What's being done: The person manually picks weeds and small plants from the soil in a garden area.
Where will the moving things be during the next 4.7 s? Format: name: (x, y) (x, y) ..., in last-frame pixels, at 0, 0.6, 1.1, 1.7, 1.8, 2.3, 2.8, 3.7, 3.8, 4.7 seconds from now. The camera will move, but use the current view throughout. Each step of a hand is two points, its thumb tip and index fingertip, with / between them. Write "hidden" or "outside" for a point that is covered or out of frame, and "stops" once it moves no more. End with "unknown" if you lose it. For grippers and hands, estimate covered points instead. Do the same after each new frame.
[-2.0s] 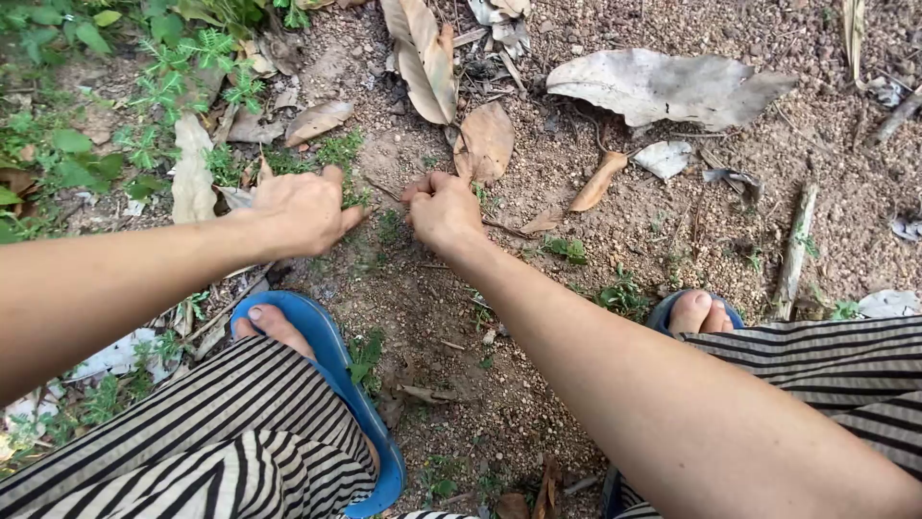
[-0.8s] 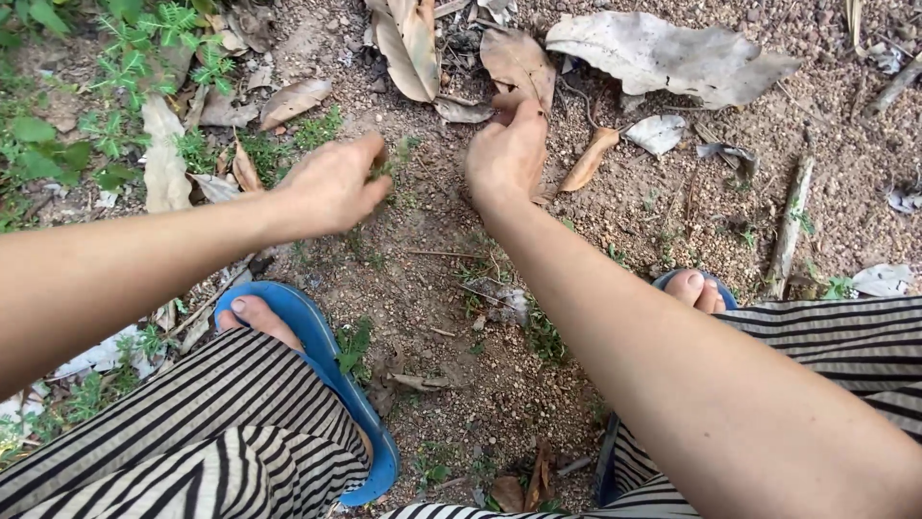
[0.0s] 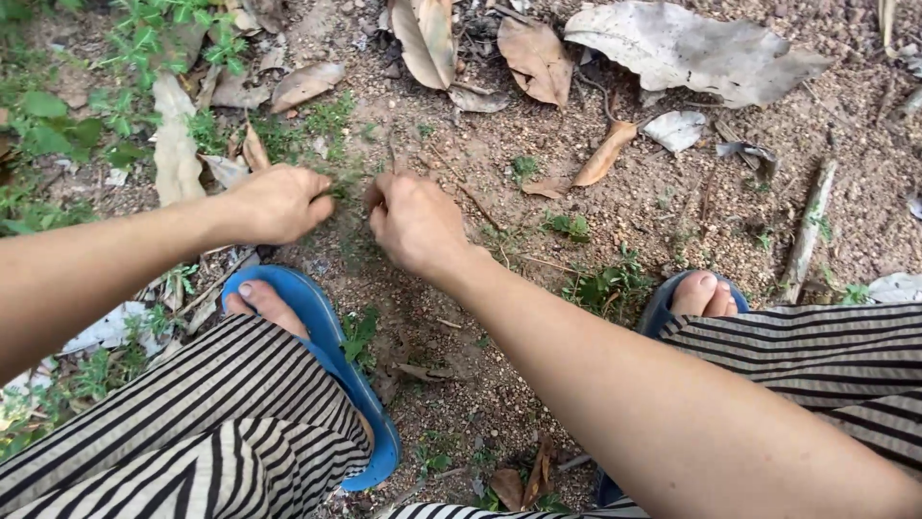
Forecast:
bunch of small green weeds: (339, 189) (311, 203) hidden hidden hidden hidden hidden hidden hidden (262, 140)
handful of thin green weed sprigs: hidden hidden hidden hidden hidden hidden hidden (298, 187) (294, 187) (276, 167)
left hand: (329, 202)/(309, 199) (309, 224)/(278, 227) (248, 154)/(240, 176) (289, 167)/(278, 162) (305, 180)/(285, 170) (272, 145)/(279, 139) (273, 147)/(261, 163) (249, 157)/(246, 176) (249, 161)/(239, 180) (254, 158)/(246, 173)
right hand: (381, 207)/(376, 204) (354, 210)/(360, 187) (345, 230)/(348, 224) (317, 232)/(328, 211) (301, 269)/(337, 215) (279, 209)/(295, 152) (293, 198)/(333, 220) (308, 170)/(328, 186) (315, 190)/(327, 198) (293, 188)/(299, 184)

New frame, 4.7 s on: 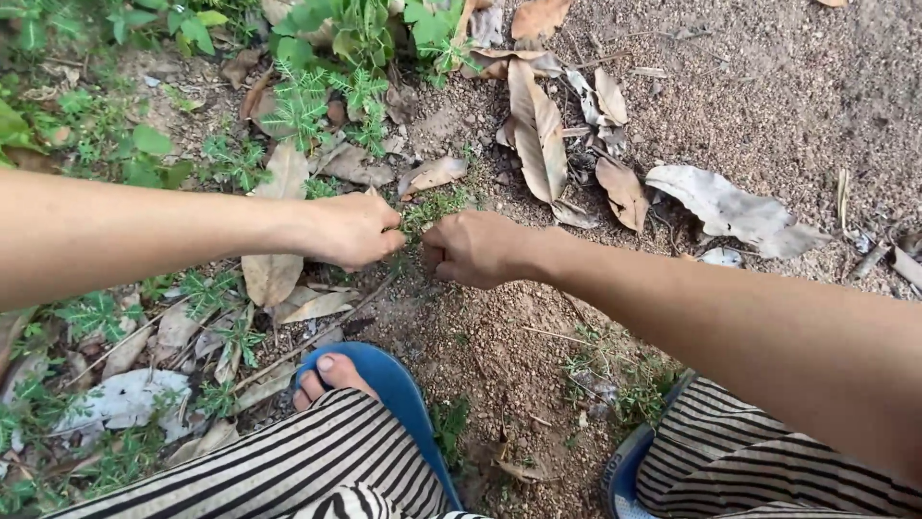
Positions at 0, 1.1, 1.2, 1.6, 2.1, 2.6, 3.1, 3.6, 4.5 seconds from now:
small grey-brown dry leaf: (434, 174) (434, 174) (434, 174) (434, 174) (434, 174) (434, 174) (434, 174) (434, 174) (412, 161)
bunch of small green weeds: (409, 225) hidden hidden (390, 212) (407, 198) (412, 196) (417, 194) (425, 187) hidden
handful of thin green weed sprigs: (426, 254) hidden hidden hidden (433, 210) (427, 279) (435, 284) (449, 267) (438, 225)
left hand: (403, 241)/(379, 251) (384, 239)/(378, 252) (375, 236)/(365, 252) (384, 227)/(358, 244) (403, 218)/(386, 243) (395, 203)/(378, 227) (414, 209)/(396, 235) (421, 212)/(403, 234) (345, 167)/(354, 162)
right hand: (442, 276)/(443, 272) (437, 308)/(460, 319) (447, 323)/(483, 329) (427, 254)/(440, 259) (433, 216)/(460, 196) (433, 289)/(456, 296) (448, 264)/(466, 272) (452, 243)/(451, 245) (450, 223)/(449, 213)

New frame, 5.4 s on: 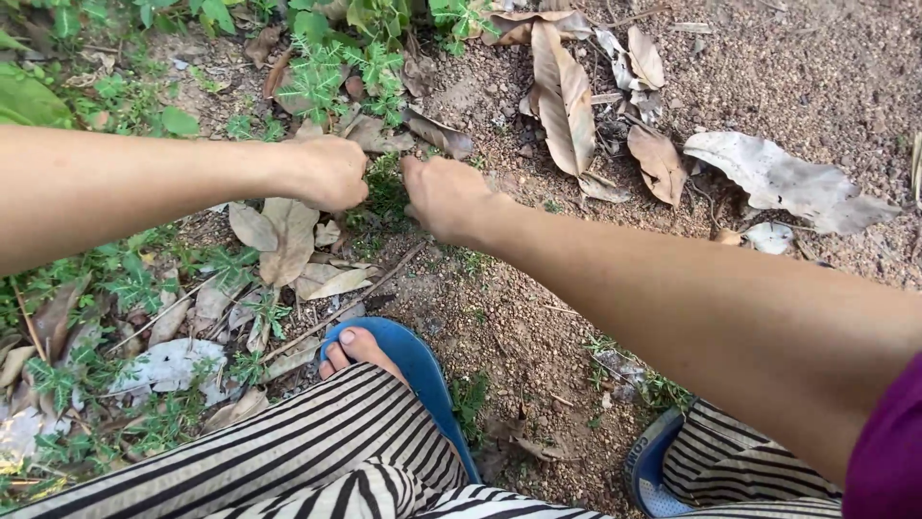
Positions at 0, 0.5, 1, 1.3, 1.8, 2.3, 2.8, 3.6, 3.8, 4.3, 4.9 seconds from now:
long pale beige dry leaf: (288, 235) (288, 235) (288, 235) (288, 235) (288, 235) (288, 235) (288, 235) (334, 288) (332, 285) (337, 334) (337, 334)
bunch of small green weeds: (375, 185) (392, 202) (428, 250) (374, 200) (359, 222) (378, 200) (386, 197) (363, 228) (358, 226) (356, 191) (420, 244)
handful of thin green weed sprigs: (399, 195) (457, 276) (454, 244) (396, 196) (395, 199) (395, 202) (407, 229) (375, 210) (381, 200) (371, 267) (440, 223)
left hand: (356, 190)/(333, 193) (378, 204)/(377, 172) (400, 257)/(401, 253) (356, 205)/(358, 179) (346, 238)/(343, 225) (372, 231)/(345, 228) (366, 188)/(345, 205) (351, 257)/(331, 251) (346, 244)/(328, 236) (365, 197)/(329, 190) (405, 279)/(404, 275)
right hand: (409, 205)/(420, 180) (445, 269)/(453, 264) (448, 222)/(456, 204) (404, 213)/(412, 180) (407, 296)/(434, 296) (411, 190)/(413, 183) (416, 248)/(436, 241) (387, 237)/(366, 179) (399, 181)/(399, 165) (387, 287)/(411, 287) (449, 220)/(469, 224)

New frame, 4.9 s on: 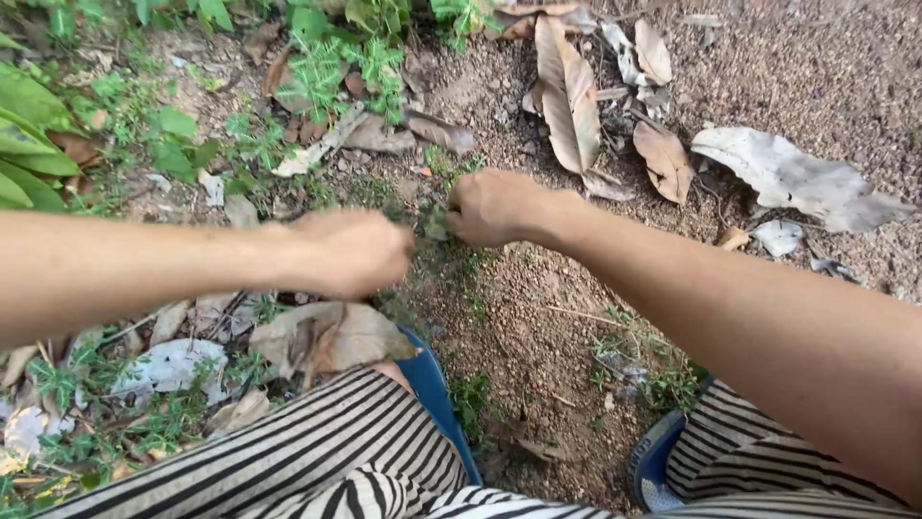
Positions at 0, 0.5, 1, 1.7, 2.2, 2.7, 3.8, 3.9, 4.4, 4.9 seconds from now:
bunch of small green weeds: (418, 242) (413, 232) (333, 194) (360, 225) (432, 195) (471, 187) (453, 234) (463, 254) (339, 188) (321, 201)
handful of thin green weed sprigs: (438, 221) (431, 208) (403, 210) (403, 210) (451, 205) (482, 177) (463, 167) (466, 180) hidden hidden
left hand: (403, 279)/(403, 273) (401, 248)/(390, 246) (296, 206)/(299, 190) (354, 246)/(326, 232) (398, 208)/(404, 191) (448, 203)/(445, 196) (429, 227)/(417, 220) (416, 251)/(416, 243) (307, 197)/(305, 194) (283, 205)/(291, 160)
right hand: (447, 218)/(468, 221) (437, 213)/(461, 225) (414, 217)/(441, 230) (409, 218)/(434, 220) (456, 204)/(479, 206) (481, 194)/(500, 203) (465, 191)/(482, 201) (459, 187)/(475, 194) (431, 205)/(454, 217) (398, 206)/(417, 202)

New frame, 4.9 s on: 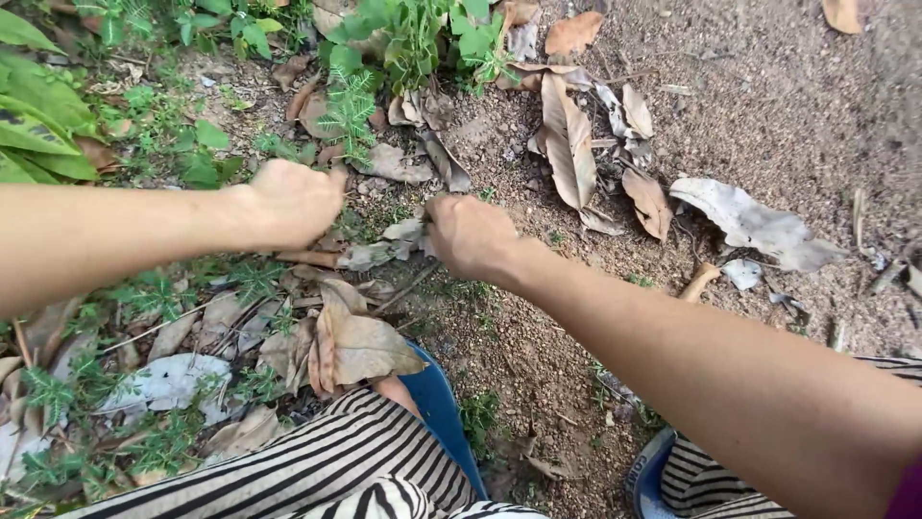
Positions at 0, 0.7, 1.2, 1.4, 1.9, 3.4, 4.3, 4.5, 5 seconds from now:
bunch of small green weeds: (347, 219) (346, 204) (333, 210) (279, 254) (331, 282) (257, 195) (242, 178) (216, 193) (272, 196)
handful of thin green weed sprigs: hidden hidden (360, 204) (340, 214) (342, 210) (301, 192) (296, 151) (294, 148) (334, 179)
left hand: (312, 220)/(323, 179) (313, 208)/(310, 205) (320, 229)/(304, 233) (287, 281)/(242, 262) (339, 297)/(330, 315) (264, 192)/(262, 205) (259, 180)/(258, 192) (236, 191)/(243, 207) (292, 204)/(279, 207)
right hand: (430, 225)/(443, 224) (403, 198)/(414, 204) (373, 218)/(382, 210) (355, 223)/(356, 206) (359, 224)/(350, 190) (312, 200)/(303, 187) (288, 178)/(284, 160) (292, 178)/(299, 184) (331, 197)/(350, 225)

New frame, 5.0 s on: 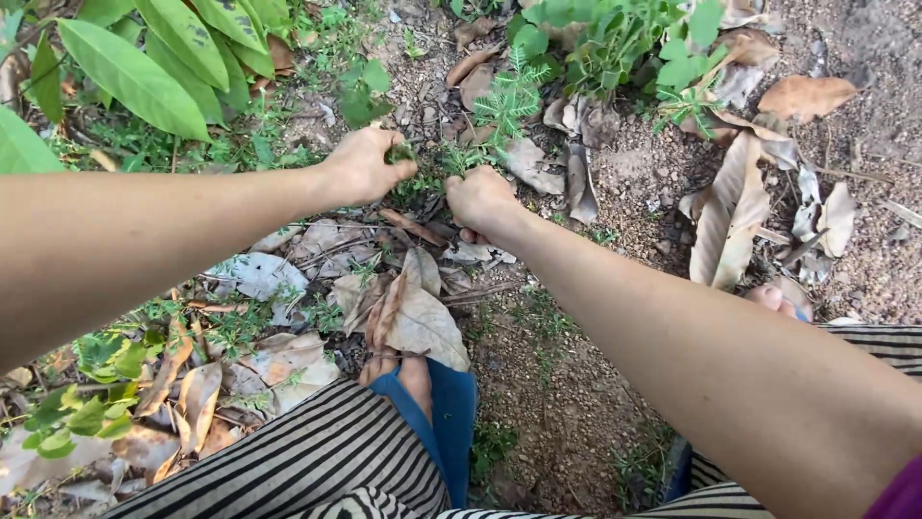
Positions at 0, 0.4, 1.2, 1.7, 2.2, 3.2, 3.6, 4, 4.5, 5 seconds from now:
bunch of small green weeds: (401, 153) (459, 202) (416, 135) (474, 114) (499, 151) (523, 150) (485, 158) (351, 196) (402, 201) (455, 206)
handful of thin green weed sprigs: (461, 161) (528, 131) (494, 107) (491, 147) (599, 127) (650, 82) (558, 115) (479, 116) (511, 91) (508, 96)
left hand: (414, 167)/(403, 164) (465, 210)/(438, 220) (429, 140)/(415, 168) (476, 127)/(476, 116) (513, 159)/(499, 181) (545, 149)/(532, 175) (509, 158)/(498, 180) (407, 224)/(378, 225) (435, 194)/(427, 179) (512, 206)/(510, 208)
right hand: (451, 177)/(456, 211) (511, 145)/(530, 144) (483, 128)/(489, 150) (479, 159)/(497, 173) (589, 138)/(577, 159) (640, 89)/(631, 106) (588, 106)/(584, 120) (470, 122)/(483, 132) (492, 108)/(504, 123) (502, 114)/(521, 116)

